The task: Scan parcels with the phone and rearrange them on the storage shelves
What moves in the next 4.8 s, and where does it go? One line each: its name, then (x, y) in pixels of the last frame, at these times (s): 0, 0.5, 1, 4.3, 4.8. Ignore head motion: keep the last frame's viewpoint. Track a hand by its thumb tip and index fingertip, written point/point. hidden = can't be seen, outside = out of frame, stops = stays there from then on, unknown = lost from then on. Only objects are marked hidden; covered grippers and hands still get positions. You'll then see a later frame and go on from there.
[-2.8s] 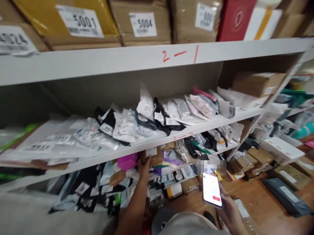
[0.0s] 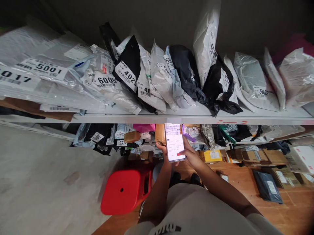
smartphone: (175, 142) (190, 150) (201, 152) hidden hidden
right hand: (179, 153)/(177, 133) (193, 163)/(191, 141) (203, 163)/(202, 143) unknown

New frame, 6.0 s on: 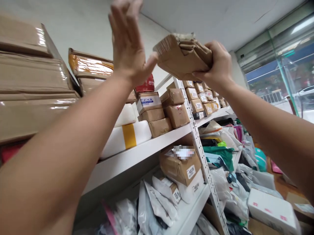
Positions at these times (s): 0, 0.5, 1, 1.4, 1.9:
crumpled brown cardboard parcel: (183, 57) (174, 68) (172, 70) (172, 69) (167, 77)
small dark red box: (145, 84) (151, 79) (150, 78) (150, 80) hidden
left hand: (163, 55)/(147, 10) (165, 86)/(148, 69) (155, 85)/(148, 73) (155, 83)/(149, 73) (153, 86)/(146, 76)
right hand: (194, 72)/(197, 53) (187, 79)/(188, 62) (183, 80)/(181, 56) (176, 76)/(176, 54) (171, 82)/(173, 65)

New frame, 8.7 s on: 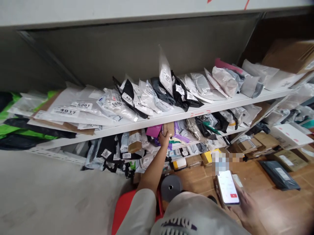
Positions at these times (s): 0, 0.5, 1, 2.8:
smartphone: (228, 187) (224, 190) (219, 186) hidden
magenta wrapped parcel: (154, 131) (156, 135) (158, 139) (182, 130)
right hand: (240, 189)/(230, 181) (236, 193)/(223, 182) (232, 192)/(224, 180) unknown

